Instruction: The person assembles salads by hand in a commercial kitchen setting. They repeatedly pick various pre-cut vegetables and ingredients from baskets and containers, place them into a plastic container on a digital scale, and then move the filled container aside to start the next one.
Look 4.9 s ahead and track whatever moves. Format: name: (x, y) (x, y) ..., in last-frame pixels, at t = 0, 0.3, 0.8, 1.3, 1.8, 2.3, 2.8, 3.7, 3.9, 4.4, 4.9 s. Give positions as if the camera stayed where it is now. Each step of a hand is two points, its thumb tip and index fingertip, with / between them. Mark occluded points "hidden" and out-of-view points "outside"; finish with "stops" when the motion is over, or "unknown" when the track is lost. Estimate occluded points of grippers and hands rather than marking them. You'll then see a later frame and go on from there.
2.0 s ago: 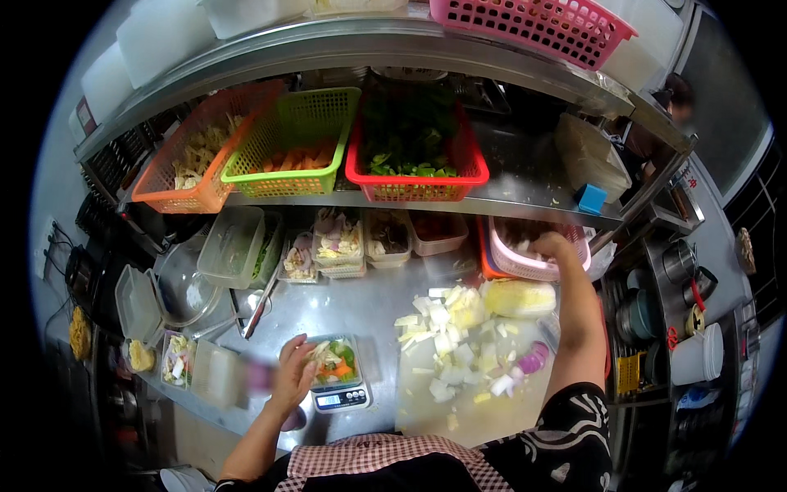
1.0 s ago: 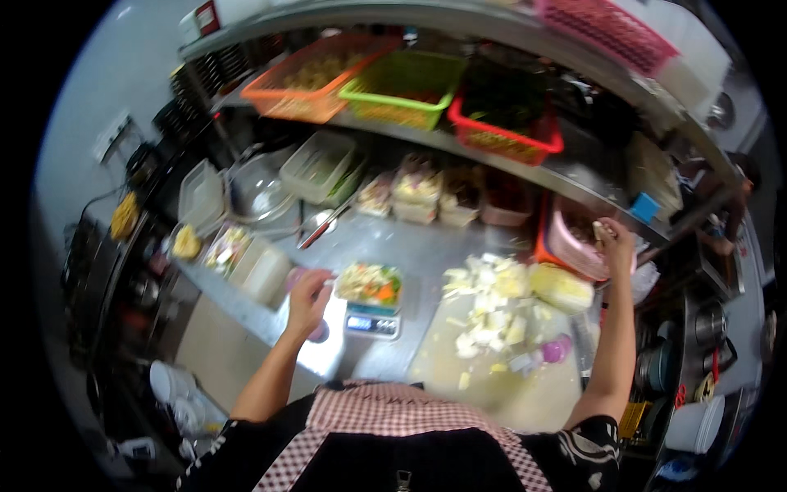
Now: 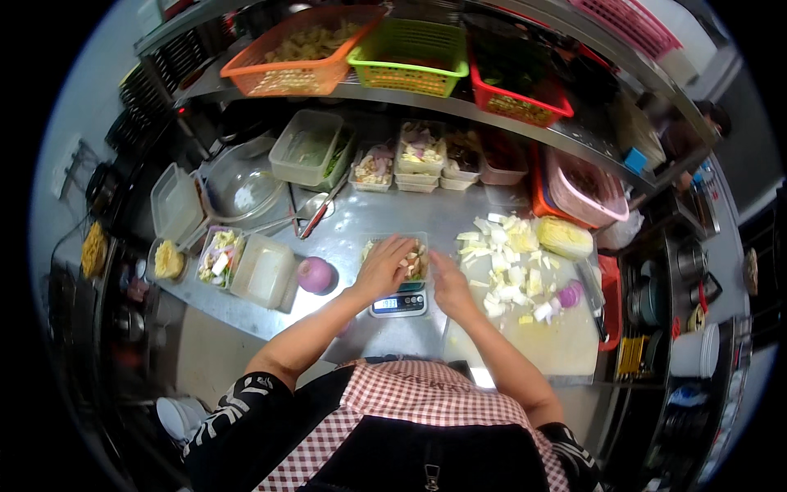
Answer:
clear plastic tray of mixed vegetables: (398, 261) (398, 261) (398, 261) (398, 261) (398, 261) (398, 261) (398, 261) (398, 261) (398, 261) (400, 259) (371, 136)
handful of red onion slices: (564, 298) (564, 298) (564, 297) (553, 294) (546, 299) (535, 308) (458, 257) (393, 254) (393, 254) (393, 254) hidden
left hand: (402, 266)/(412, 241) (408, 272)/(420, 245) (418, 284)/(426, 270) (526, 303)/(535, 292) (523, 306)/(535, 289) (524, 316)/(526, 303) (450, 265)/(445, 249) (347, 241)/(350, 225) (342, 243)/(345, 228) (390, 288)/(416, 239) (388, 151)/(365, 122)
right hand: (438, 282)/(430, 251) (431, 288)/(420, 265) (557, 315)/(561, 295) (533, 308)/(547, 283) (532, 312)/(537, 290) (528, 311)/(529, 301) (455, 261)/(453, 251) (550, 282)/(554, 268) (557, 302)/(561, 288) (535, 302)/(534, 294) (540, 316)/(536, 312)

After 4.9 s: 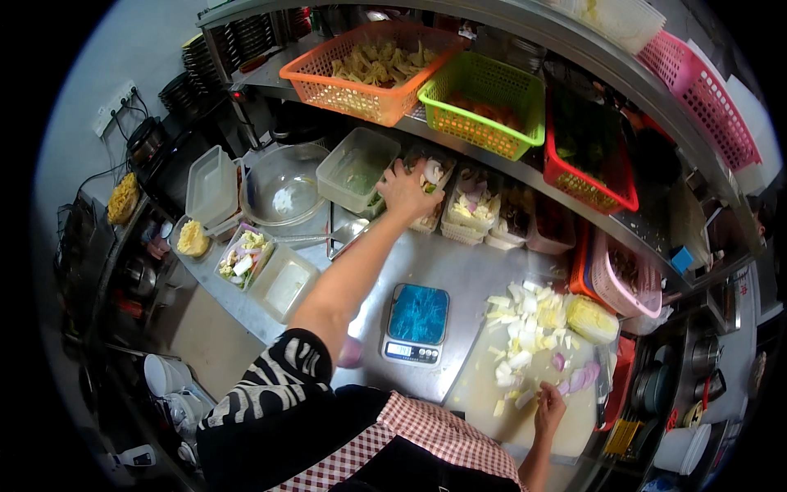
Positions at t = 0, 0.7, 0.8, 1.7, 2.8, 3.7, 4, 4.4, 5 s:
clear plastic tray of mixed vegetables: (424, 176) (425, 192) (425, 188) (421, 191) (430, 160) (426, 192) stops
small piece of red onion: hidden hidden hidden hidden hidden (385, 205) (402, 195) (409, 223) (398, 219)
left hand: (437, 196)/(421, 159) (439, 203)/(440, 181) (439, 202)/(441, 179) (383, 246)/(380, 230) (443, 204)/(437, 195) (385, 206)/(386, 214) (397, 197)/(398, 194) (406, 226)/(406, 222) (396, 214)/(391, 216)
right hand: (546, 392)/(543, 386) (543, 402)/(540, 393) (545, 399)/(543, 394) (415, 213)/(418, 213) (443, 174)/(446, 171) (425, 214)/(424, 210) (431, 258)/(431, 250) (491, 347)/(490, 340) (445, 238)/(442, 233)

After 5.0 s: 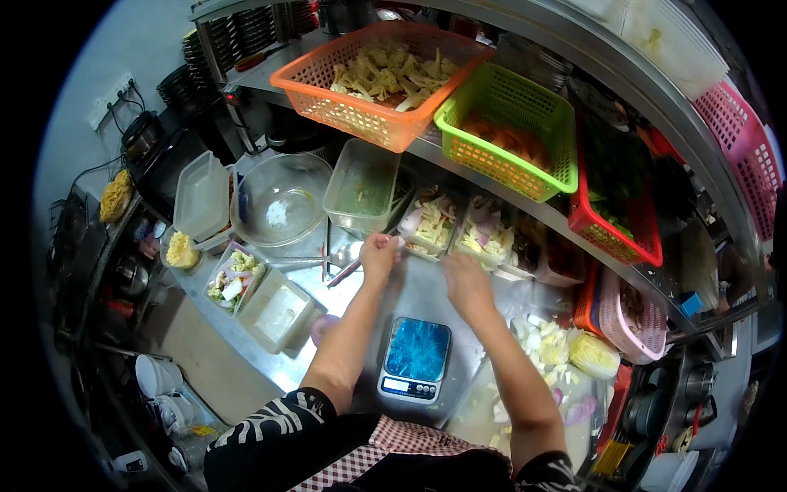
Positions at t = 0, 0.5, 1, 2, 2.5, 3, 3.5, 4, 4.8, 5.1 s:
clear plastic tray of mixed vegetables: hidden hidden hidden (359, 302) (414, 352) stops
handful of chopped napa cabbage: hidden hidden hidden (538, 354) (538, 354) (534, 342) (541, 356) (416, 349) (402, 357) (412, 355)
left hand: (396, 237)/(391, 240) (400, 238)/(400, 236) (406, 243)/(402, 230) (362, 338)/(369, 331) (490, 385)/(507, 353) (518, 364)/(530, 325) (531, 367)/(534, 340) (395, 357)/(409, 325) (395, 320)/(394, 308) (391, 318)/(387, 305)
right hand: (450, 273)/(446, 267) (421, 238)/(422, 238) (428, 236)/(427, 237) (517, 436)/(516, 429) (543, 378)/(558, 359) (522, 355)/(539, 325) (530, 365)/(550, 342) (415, 345)/(417, 325) (419, 368)/(410, 354) (427, 340)/(428, 334)

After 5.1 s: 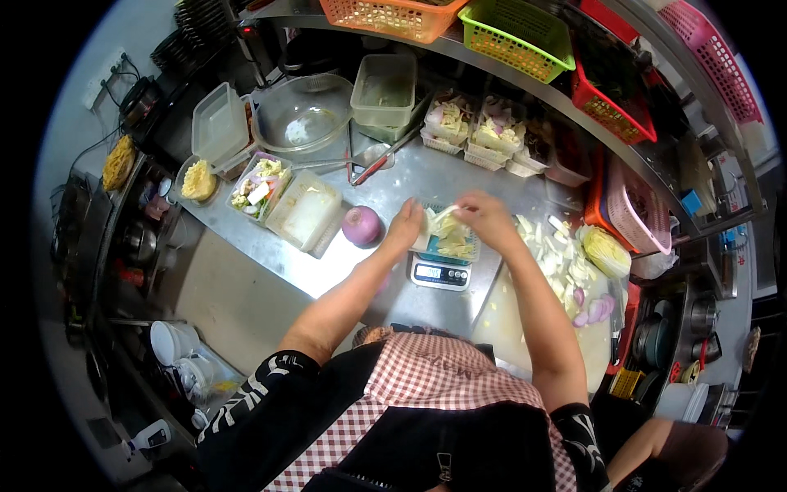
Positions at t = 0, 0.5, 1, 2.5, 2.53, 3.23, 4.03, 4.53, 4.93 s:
handful of carrot slices: hidden hidden hidden hidden hidden hidden (473, 167) (447, 238) (447, 238)
left hand: (420, 206)/(414, 200) (424, 212)/(417, 203) (423, 212)/(422, 203) (398, 179)/(400, 164) (401, 161)/(403, 146) (525, 65)/(520, 58) (495, 154)/(497, 154) (547, 42)/(537, 34) (532, 48)/(522, 45)
right hand: (460, 215)/(459, 213) (534, 273)/(537, 261) (485, 202)/(481, 192) (526, 213)/(514, 211) (530, 220)/(520, 217) (542, 295)/(539, 289) (553, 327)/(551, 320) (558, 326)/(554, 324) (551, 326)/(549, 322)

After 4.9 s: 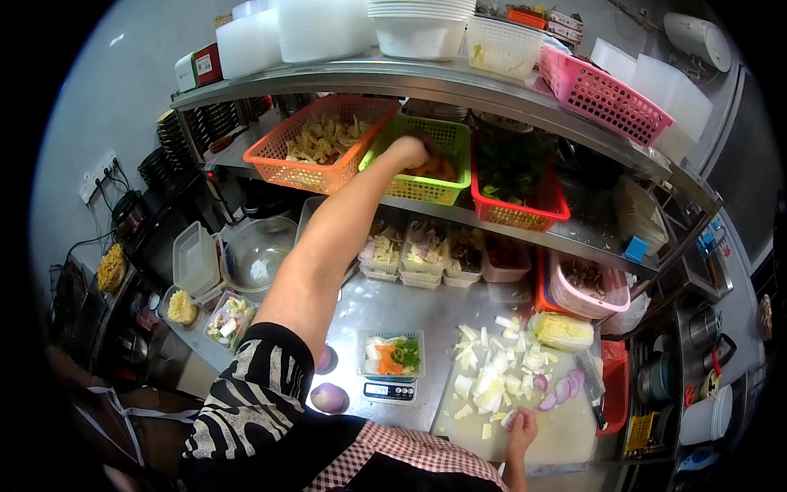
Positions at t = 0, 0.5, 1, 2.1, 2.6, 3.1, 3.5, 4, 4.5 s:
few carrot slices: (424, 164) (385, 326) (371, 353) (371, 353) (371, 353) hidden hidden hidden hidden
handful of pale yellow vegetable strips: hidden hidden hidden (336, 132) (317, 154) (380, 351) (369, 352) (383, 349) hidden
left hand: (433, 165)/(424, 165) (394, 317)/(389, 315) (318, 137)/(313, 129) (339, 138)/(345, 129) (307, 153)/(309, 147) (372, 348)/(377, 334) (364, 340)/(362, 319) (384, 362)/(393, 327) (384, 360)/(394, 341)
right hand: (520, 414)/(518, 410) (522, 414)/(518, 410) (520, 413)/(519, 409) (519, 418)/(517, 415) (527, 381)/(530, 370) (389, 364)/(395, 341) (388, 368)/(383, 353) (416, 368)/(411, 357) (539, 399)/(545, 390)

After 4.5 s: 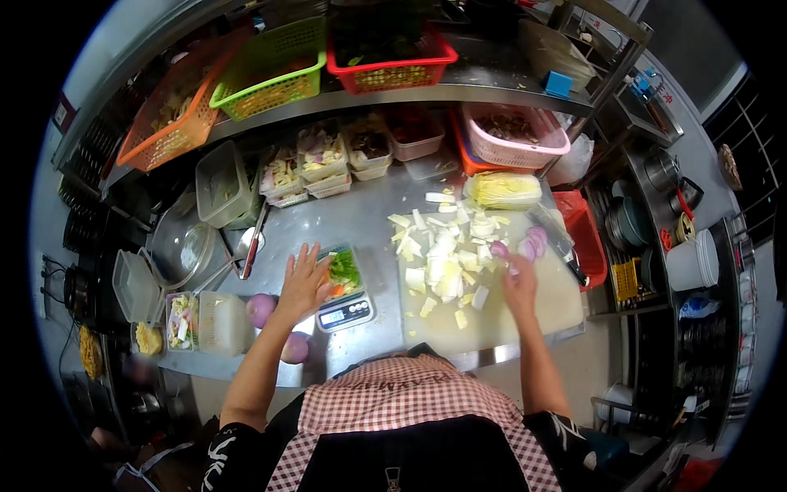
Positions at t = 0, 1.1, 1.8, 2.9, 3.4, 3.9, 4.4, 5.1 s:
handful of red onion slices: (502, 252) (502, 253) (499, 284) (337, 263) (329, 273) stops
left hand: (325, 285)/(327, 260) (370, 321)/(368, 303) (380, 328)/(381, 314) (333, 268)/(333, 259) (306, 268)/(306, 248) (250, 321)/(246, 311) (281, 314)/(280, 308) (281, 324)/(279, 318)
right hand: (504, 269)/(507, 258) (502, 264)/(502, 247) (488, 289)/(486, 282) (345, 266)/(342, 248) (355, 260)/(347, 246) (420, 280)/(414, 271) (452, 248)/(447, 238) (510, 132)/(505, 126)

